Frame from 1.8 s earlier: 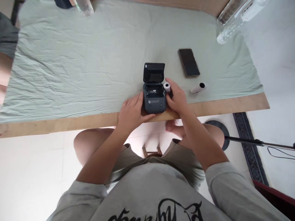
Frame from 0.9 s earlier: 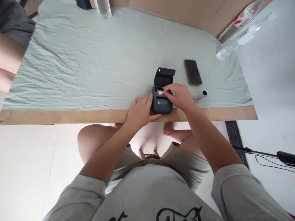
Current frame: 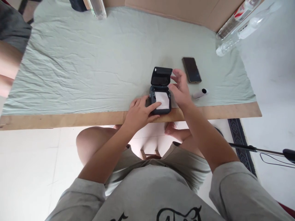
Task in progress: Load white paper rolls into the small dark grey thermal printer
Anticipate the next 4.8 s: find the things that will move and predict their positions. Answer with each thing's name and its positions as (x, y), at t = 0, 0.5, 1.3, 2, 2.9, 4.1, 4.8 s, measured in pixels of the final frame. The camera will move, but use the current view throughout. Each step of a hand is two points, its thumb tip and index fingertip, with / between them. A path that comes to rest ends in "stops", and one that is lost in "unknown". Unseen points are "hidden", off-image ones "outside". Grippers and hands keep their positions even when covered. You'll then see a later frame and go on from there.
white paper roll with small core: (161, 98) (162, 104) (162, 103) (162, 103) (162, 103) (160, 95) (188, 96)
left hand: (157, 115)/(159, 103) (157, 115)/(159, 103) (156, 115)/(155, 97) (157, 116)/(149, 94) stops
right hand: (169, 84)/(173, 72) (168, 90)/(168, 84) (165, 93)/(163, 87) (169, 90)/(166, 85) (165, 98)/(166, 85) (164, 96)/(156, 91) (178, 94)/(183, 97)

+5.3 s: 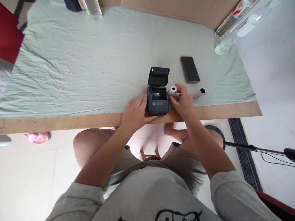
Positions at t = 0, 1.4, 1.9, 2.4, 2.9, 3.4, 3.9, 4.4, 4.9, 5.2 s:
thin white paper roll with wide black core: (199, 93) (201, 90) (159, 92) (154, 94) (158, 97) (158, 99) stops
left hand: (156, 116)/(147, 95) (154, 115)/(147, 95) (155, 116)/(146, 95) (156, 116)/(146, 95) (155, 116)/(156, 102) (155, 116)/(157, 102) (155, 116)/(155, 97) (155, 116)/(155, 98) (155, 115)/(153, 97) (156, 116)/(147, 94)
right hand: (172, 97)/(175, 87) (199, 92)/(203, 86) (164, 96)/(156, 91) (161, 93)/(159, 96) (166, 97)/(163, 91) (179, 90)/(178, 86) (166, 92)/(170, 106) (163, 95)/(172, 107) (164, 96)/(171, 106) (168, 101)/(175, 109)

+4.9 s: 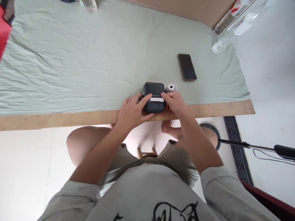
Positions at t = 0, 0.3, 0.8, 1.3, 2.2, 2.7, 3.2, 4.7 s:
thin white paper roll with wide black core: (157, 99) (157, 99) (157, 99) (157, 99) (157, 99) (152, 93) (196, 89) (186, 90)
left hand: (151, 113)/(149, 94) (152, 114)/(144, 92) stops
right hand: (160, 94)/(167, 104) (164, 99)/(171, 107) (163, 98)/(169, 106) (164, 98)/(170, 105) (160, 87)/(161, 87) (158, 94)/(154, 93) (195, 93)/(192, 89) (184, 95)/(194, 85)

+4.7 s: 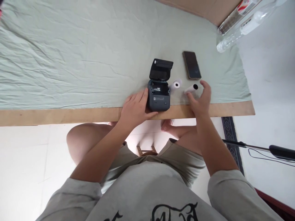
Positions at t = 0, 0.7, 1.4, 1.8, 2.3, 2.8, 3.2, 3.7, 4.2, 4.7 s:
right hand: (189, 94)/(199, 83) (173, 89)/(176, 83) (172, 94)/(173, 86) (174, 91)/(174, 82) (172, 91)/(171, 82) (172, 91)/(172, 81) (171, 90)/(173, 79) (171, 92)/(172, 79) (171, 93)/(170, 79) (176, 88)/(178, 75)

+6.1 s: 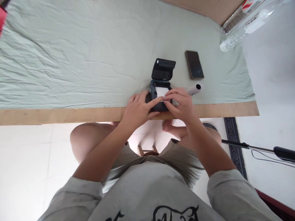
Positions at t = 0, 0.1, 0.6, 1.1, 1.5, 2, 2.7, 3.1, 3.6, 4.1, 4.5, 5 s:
white paper roll with small core: (162, 92) (162, 93) (164, 99) (164, 99) (164, 99) (164, 99) (164, 99) (164, 99) (164, 99) (162, 90) (169, 81) (187, 93)
left hand: (157, 111)/(161, 97) (157, 111)/(161, 98) (157, 111)/(160, 100) (157, 111)/(157, 91) (158, 112)/(152, 89) (157, 111)/(150, 89) (156, 111)/(151, 89) (157, 112)/(150, 90) (157, 112)/(154, 90) (156, 111)/(156, 94) stops
right hand: (167, 99)/(165, 100) (170, 94)/(169, 90) (175, 80)/(174, 73) (164, 89)/(164, 81) (167, 88)/(164, 80) (174, 87)/(167, 80) (170, 94)/(168, 79) (167, 94)/(169, 81) (172, 75)/(173, 79) (162, 92)/(160, 89) (171, 86)/(170, 81) (176, 92)/(181, 94)

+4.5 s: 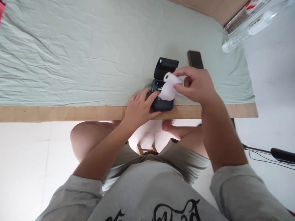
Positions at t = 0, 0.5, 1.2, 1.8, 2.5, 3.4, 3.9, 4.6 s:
white paper roll with small core: (171, 82) (188, 94) (181, 88) (181, 88) (181, 88) (181, 88) hidden hidden
thin white paper roll with wide black core: (198, 90) (198, 90) (198, 90) (196, 90) (197, 90) (196, 89) (182, 88) (161, 90)
right hand: (173, 87)/(173, 81) (178, 93)/(183, 94) (197, 92)/(205, 88) (192, 93)/(194, 86) (193, 93)/(197, 83) (192, 94)/(197, 80) (174, 92)/(180, 78) (166, 91)/(162, 92)

